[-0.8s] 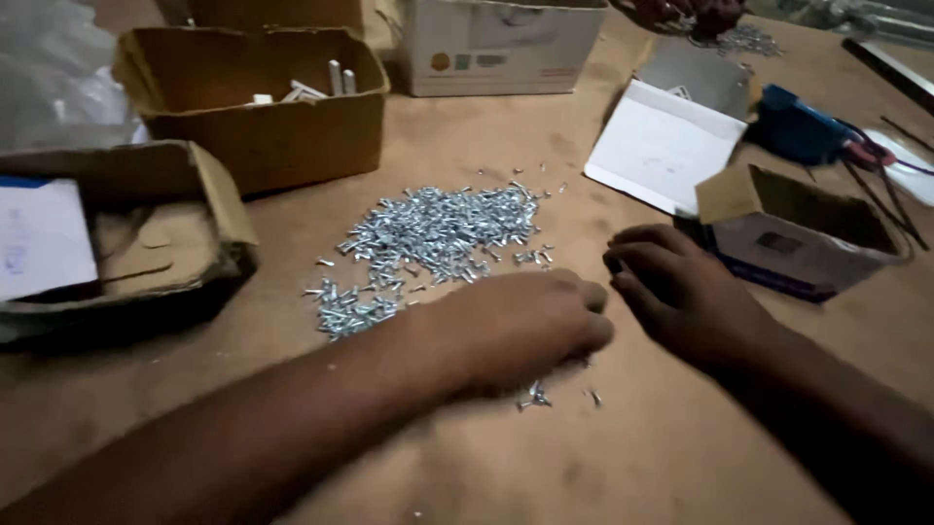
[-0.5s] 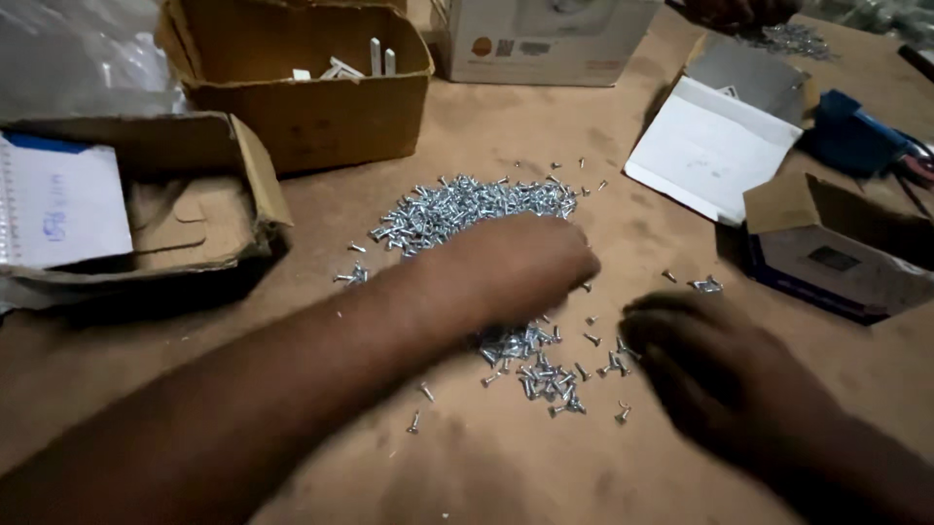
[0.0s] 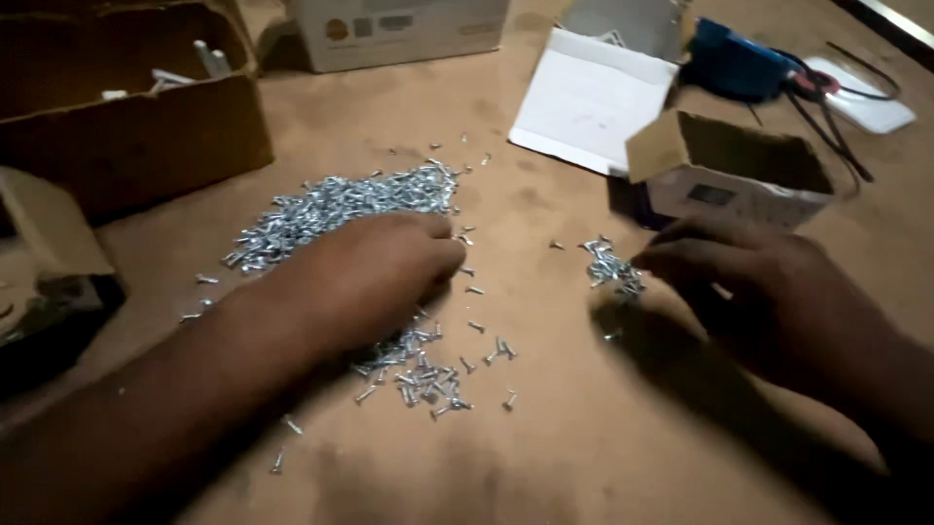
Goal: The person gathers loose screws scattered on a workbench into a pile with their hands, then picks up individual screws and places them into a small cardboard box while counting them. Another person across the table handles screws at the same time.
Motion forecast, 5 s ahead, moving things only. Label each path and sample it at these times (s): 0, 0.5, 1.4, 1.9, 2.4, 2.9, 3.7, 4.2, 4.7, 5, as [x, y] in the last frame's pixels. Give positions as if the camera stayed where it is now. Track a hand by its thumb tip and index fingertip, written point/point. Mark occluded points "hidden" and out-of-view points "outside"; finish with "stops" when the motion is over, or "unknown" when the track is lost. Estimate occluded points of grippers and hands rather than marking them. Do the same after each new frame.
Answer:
small bunch of silver screws: [622, 277] [618, 258] stops
left hand: [430, 293]/[438, 285] [439, 284]/[449, 276] [442, 286]/[448, 275] [441, 284]/[454, 276] [443, 274]/[459, 271] [441, 285]/[449, 276] [493, 347]/[524, 336] [455, 307]/[468, 298] [441, 317]/[449, 313] [442, 309]/[466, 299]
right hand: [671, 295]/[639, 263] [559, 385]/[511, 343] [606, 398]/[554, 347] [523, 344]/[520, 326] [486, 316]/[474, 301] [630, 332]/[600, 303] [628, 320]/[589, 272] [586, 356]/[541, 296] [588, 465]/[528, 432] [595, 482]/[551, 445]

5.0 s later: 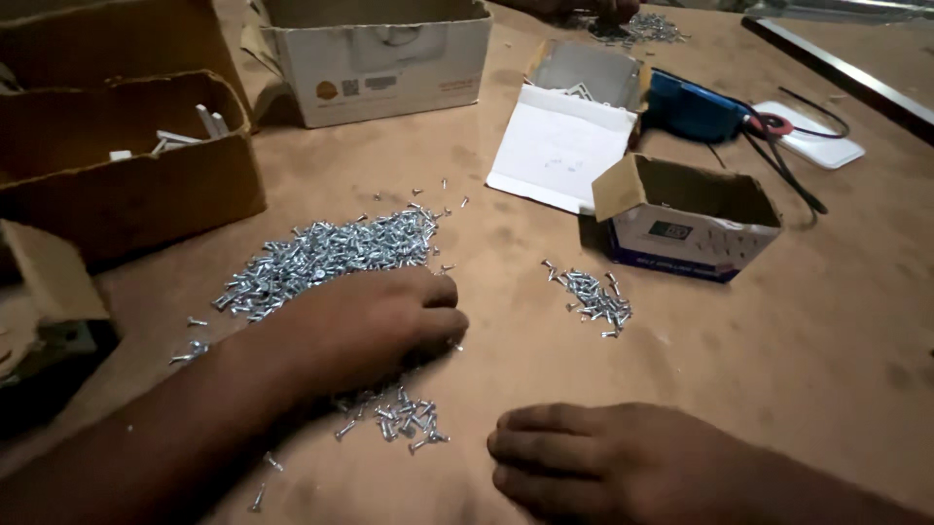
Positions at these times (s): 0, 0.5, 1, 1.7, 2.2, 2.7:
a few silver screws: hidden [458, 341] [504, 382] stops
left hand: [423, 348]/[446, 337] [425, 342]/[434, 334] [392, 273]/[402, 260] [388, 305]/[403, 285] [395, 301]/[399, 273] [399, 301]/[412, 264]
right hand: [569, 516]/[526, 479] [659, 305]/[624, 284] [571, 377]/[534, 337] [574, 514]/[536, 481] unknown

